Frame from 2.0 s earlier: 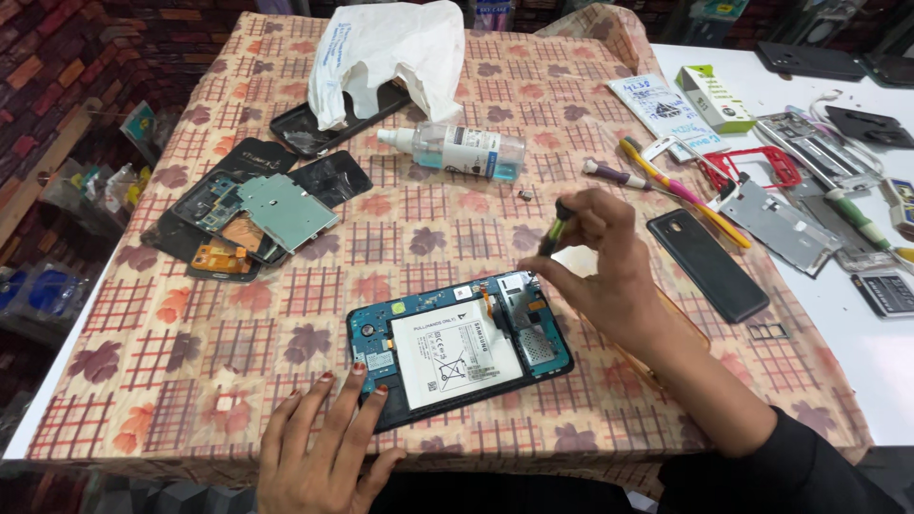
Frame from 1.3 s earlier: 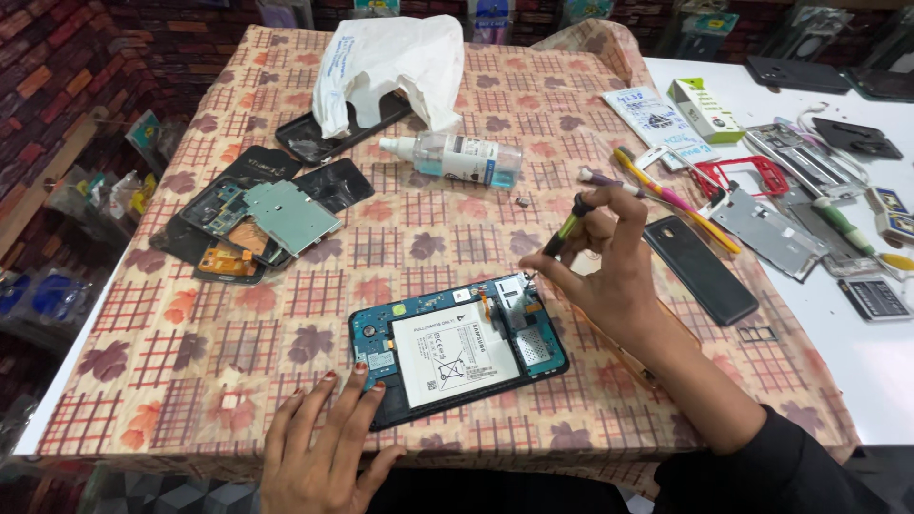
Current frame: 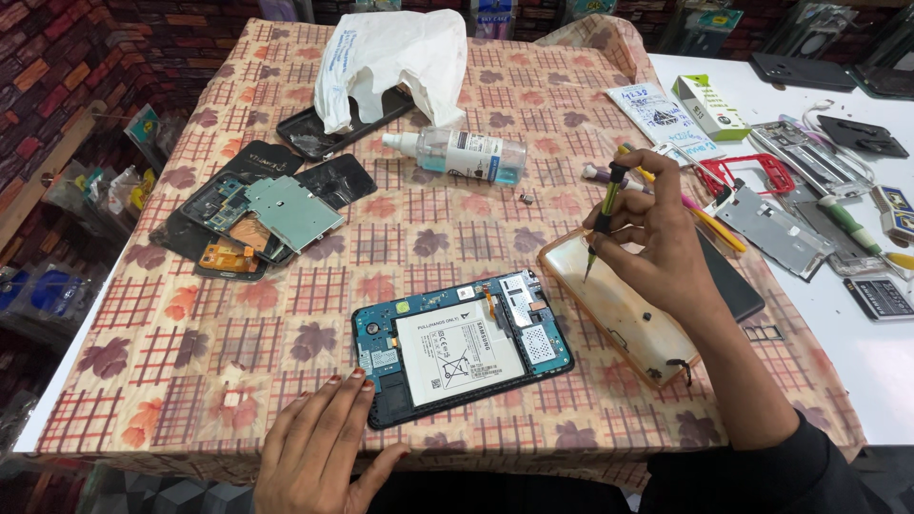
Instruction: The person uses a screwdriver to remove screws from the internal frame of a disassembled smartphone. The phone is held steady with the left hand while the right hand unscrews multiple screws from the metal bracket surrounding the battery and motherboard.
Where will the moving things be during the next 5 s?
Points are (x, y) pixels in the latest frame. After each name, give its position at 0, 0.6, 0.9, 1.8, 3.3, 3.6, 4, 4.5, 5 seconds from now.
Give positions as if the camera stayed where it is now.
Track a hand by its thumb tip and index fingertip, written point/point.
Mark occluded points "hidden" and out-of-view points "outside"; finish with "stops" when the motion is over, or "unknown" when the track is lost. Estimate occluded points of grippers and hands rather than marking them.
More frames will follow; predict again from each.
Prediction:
green and black precision screwdriver: (603, 221) (599, 228) (579, 250) (564, 266) (563, 265) (566, 263) (518, 272) (372, 284) (384, 284)
right hand: (596, 240)/(623, 164) (591, 244)/(625, 163) (577, 276)/(592, 190) (561, 291)/(572, 205) (561, 290)/(573, 202) (563, 289)/(578, 201) (511, 291)/(534, 199) (366, 303)/(388, 218) (375, 303)/(397, 223)

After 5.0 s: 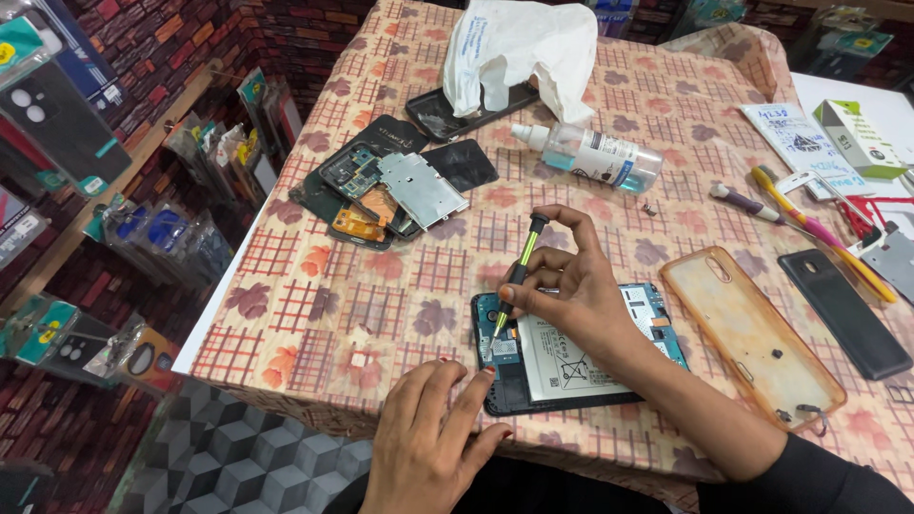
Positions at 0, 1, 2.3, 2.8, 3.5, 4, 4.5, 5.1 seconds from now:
green and black precision screwdriver: (517, 276) (516, 275) (519, 276) (520, 275) (520, 273) (520, 273) (519, 276) (511, 298)
right hand: (508, 293)/(537, 217) (507, 293)/(538, 215) (508, 295)/(538, 216) (509, 296)/(540, 214) (508, 295)/(542, 212) (509, 294)/(543, 212) (508, 298)/(543, 213) (502, 325)/(532, 240)

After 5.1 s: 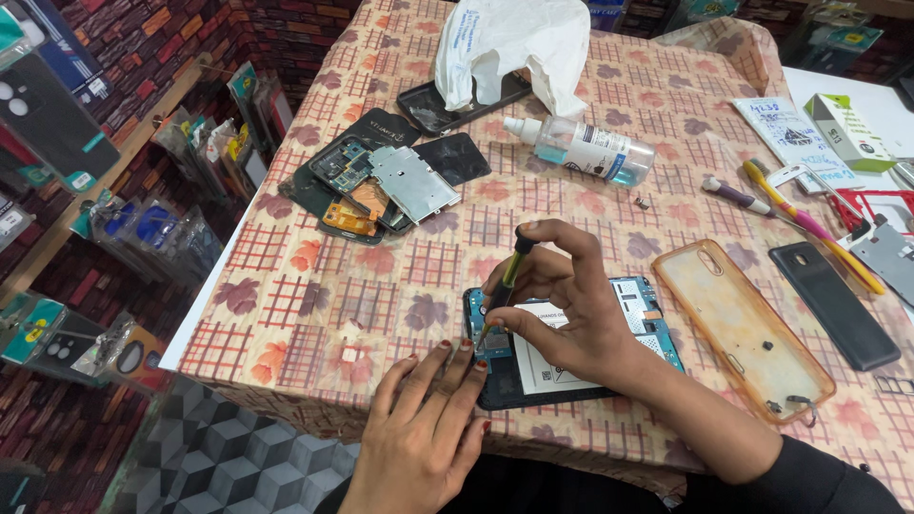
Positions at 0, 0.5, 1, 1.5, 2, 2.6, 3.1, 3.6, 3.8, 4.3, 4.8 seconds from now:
green and black precision screwdriver: (501, 291) (494, 314) (485, 304) (489, 294) (497, 296) (800, 238) (764, 255) stops
right hand: (493, 319)/(521, 232) (493, 341)/(513, 273) (502, 335)/(510, 266) (497, 325)/(511, 244) (498, 329)/(520, 234) (773, 266)/(875, 182) (748, 281)/(811, 196) (748, 277)/(814, 198) (750, 276)/(823, 194) (745, 273)/(816, 195) (749, 272)/(815, 194)

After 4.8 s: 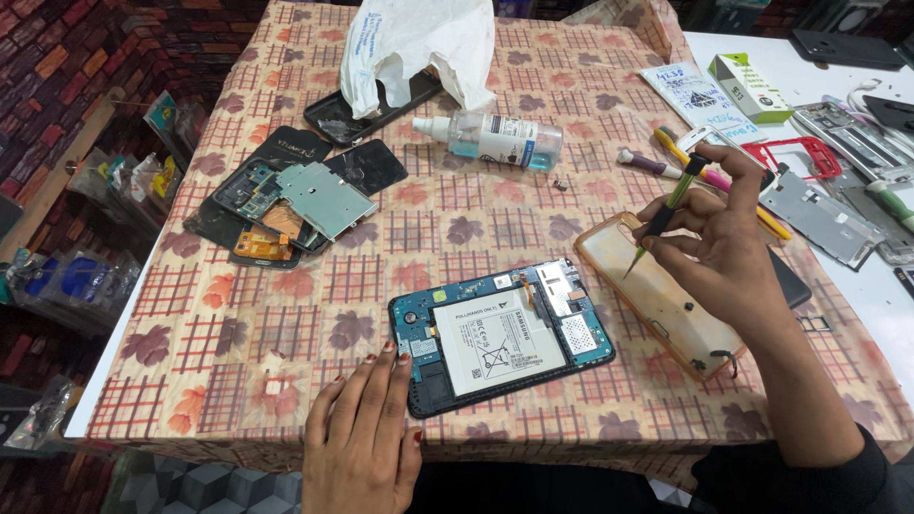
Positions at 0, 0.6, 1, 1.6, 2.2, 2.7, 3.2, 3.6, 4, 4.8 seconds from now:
green and black precision screwdriver: (661, 217) (681, 203) (672, 208) (678, 205) (565, 212) (430, 252) (425, 266) (424, 266) (421, 270) (420, 276)
left hand: (411, 428)/(397, 365) (411, 428)/(397, 365) (411, 429)/(397, 366) (410, 428)/(397, 364) (413, 429)/(397, 363) (404, 431)/(386, 364) (409, 432)/(388, 372) (408, 431)/(386, 370) (413, 431)/(383, 364) (422, 425)/(380, 356)
right hand: (653, 240)/(696, 159) (666, 229)/(726, 148) (659, 233)/(714, 153) (662, 229)/(728, 147) (549, 238)/(609, 143) (419, 281)/(457, 180) (410, 295)/(447, 196) (410, 295)/(445, 199) (408, 300)/(442, 202) (407, 307)/(444, 207)

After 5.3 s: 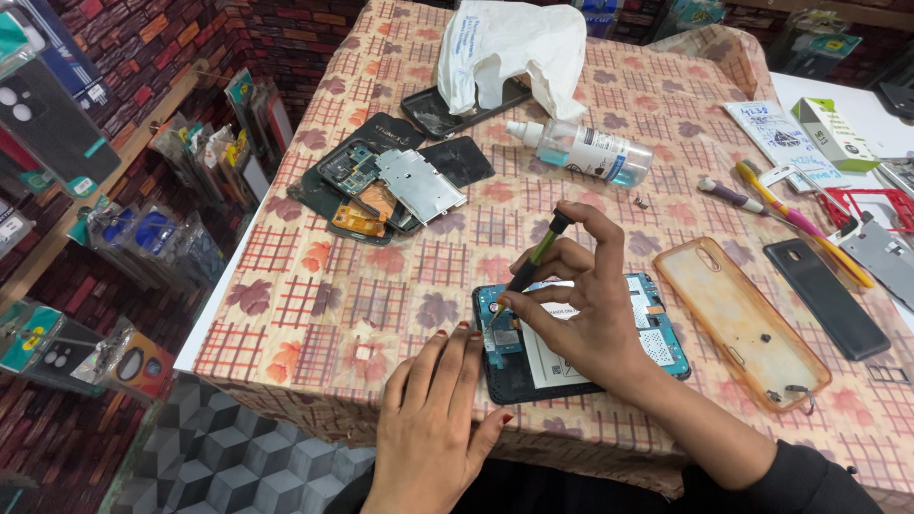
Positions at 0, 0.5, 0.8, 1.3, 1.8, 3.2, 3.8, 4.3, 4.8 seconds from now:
green and black precision screwdriver: (526, 268) (526, 270) (517, 278) (507, 289) (505, 298) (704, 226) (718, 234) (715, 236) (705, 241)
left hand: (505, 409)/(470, 339) (506, 411)/(470, 340) (504, 413)/(470, 341) (502, 415)/(469, 341) (501, 414)/(469, 342) (495, 418)/(490, 354) stops
right hand: (510, 299)/(561, 209) (508, 301)/(563, 213) (505, 308)/(550, 223) (515, 312)/(539, 255) (497, 322)/(526, 255) (684, 242)/(770, 176) (698, 253)/(778, 188) (695, 256)/(773, 189) (683, 264)/(755, 200)

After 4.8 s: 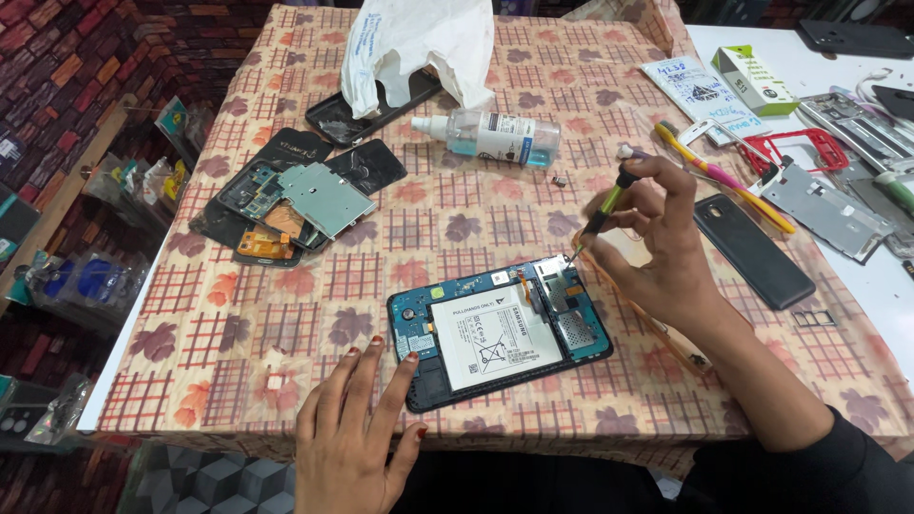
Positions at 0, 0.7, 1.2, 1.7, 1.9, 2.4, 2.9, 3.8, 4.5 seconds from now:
green and black precision screwdriver: (598, 218) (603, 214) (602, 214) (596, 220) (601, 218) (604, 215) (600, 214) (602, 216) (585, 233)
right hand: (585, 243)/(633, 172) (596, 232)/(639, 163) (595, 237)/(638, 166) (590, 242)/(631, 174) (593, 239)/(634, 169) (593, 237)/(640, 164) (591, 234)/(634, 162) (589, 242)/(636, 173) (577, 271)/(571, 254)

